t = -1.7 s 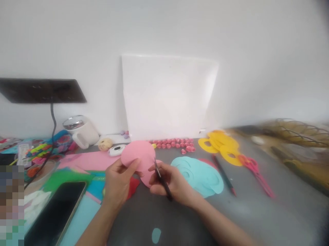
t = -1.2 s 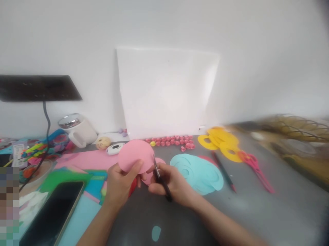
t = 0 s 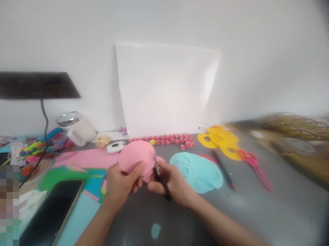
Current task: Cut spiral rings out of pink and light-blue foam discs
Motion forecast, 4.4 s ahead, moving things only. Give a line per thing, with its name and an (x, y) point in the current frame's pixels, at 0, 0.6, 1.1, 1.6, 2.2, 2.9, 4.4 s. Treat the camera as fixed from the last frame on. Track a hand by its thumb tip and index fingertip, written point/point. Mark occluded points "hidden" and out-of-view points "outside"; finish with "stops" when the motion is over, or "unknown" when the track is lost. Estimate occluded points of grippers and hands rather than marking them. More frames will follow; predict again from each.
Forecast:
left hand: (144, 162)/(139, 185) (144, 163)/(138, 186) (144, 162)/(137, 185) (144, 164)/(136, 187) (143, 163)/(135, 187) (142, 163)/(133, 184) (149, 168)/(140, 186)
right hand: (146, 193)/(153, 179) (144, 189)/(152, 180) (145, 187)/(149, 180) (146, 189)/(154, 181) (146, 188)/(152, 181) (145, 193)/(153, 181) (144, 197)/(147, 174)

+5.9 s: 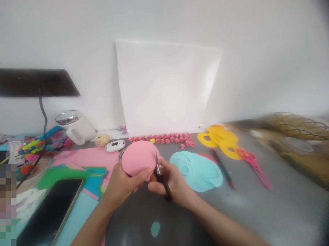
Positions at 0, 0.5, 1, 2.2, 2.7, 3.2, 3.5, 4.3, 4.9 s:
left hand: (149, 169)/(137, 184) (147, 167)/(138, 182) (147, 165)/(140, 183) (147, 164)/(145, 182) (148, 167)/(138, 186) (147, 167)/(138, 185) (148, 167)/(138, 184) stops
right hand: (144, 192)/(150, 173) (146, 191)/(153, 175) (146, 190)/(152, 172) (146, 186)/(153, 173) (147, 188)/(153, 166) (147, 183)/(151, 166) (148, 185)/(153, 169) (146, 184)/(154, 164) (147, 185)/(155, 166)

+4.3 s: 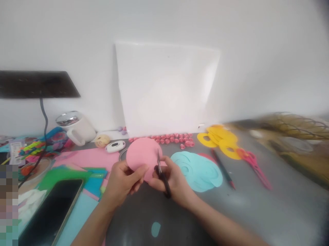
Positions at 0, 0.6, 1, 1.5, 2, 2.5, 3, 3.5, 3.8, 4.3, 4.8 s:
left hand: (147, 165)/(139, 182) (146, 165)/(138, 182) (145, 163)/(139, 178) (146, 165)/(136, 180) (145, 164)/(135, 181) (144, 163)/(134, 177) (146, 165)/(135, 182) (146, 166)/(134, 184) (145, 165)/(133, 183) (145, 162)/(140, 177) (147, 167)/(138, 181)

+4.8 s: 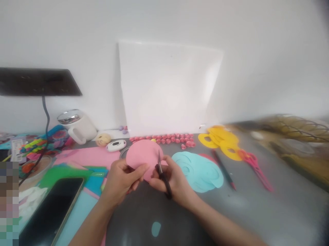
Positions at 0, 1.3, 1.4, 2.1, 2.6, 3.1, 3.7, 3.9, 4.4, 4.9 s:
left hand: (148, 166)/(139, 180) (148, 164)/(140, 180) (149, 166)/(139, 180) (147, 164)/(138, 180) (146, 164)/(138, 179) (143, 160)/(137, 172) (146, 163)/(134, 182) (148, 166)/(135, 183) (147, 165)/(134, 183) (146, 163)/(135, 177)
right hand: (147, 184)/(154, 163) (146, 185)/(153, 162) (146, 185)/(153, 161) (146, 184)/(154, 167) (147, 181)/(152, 168) (146, 182)/(155, 170) (144, 185)/(152, 171) (145, 185)/(152, 165) stops

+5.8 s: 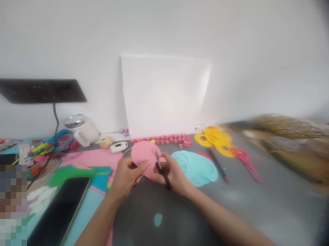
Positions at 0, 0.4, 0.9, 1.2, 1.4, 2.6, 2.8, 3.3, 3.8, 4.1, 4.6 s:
left hand: (150, 163)/(142, 172) (149, 164)/(141, 171) (146, 158)/(140, 168) (149, 162)/(142, 171) (149, 163)/(142, 171) (146, 160)/(141, 169) (148, 163)/(141, 172) (149, 167)/(140, 174) (148, 166)/(141, 173) stops

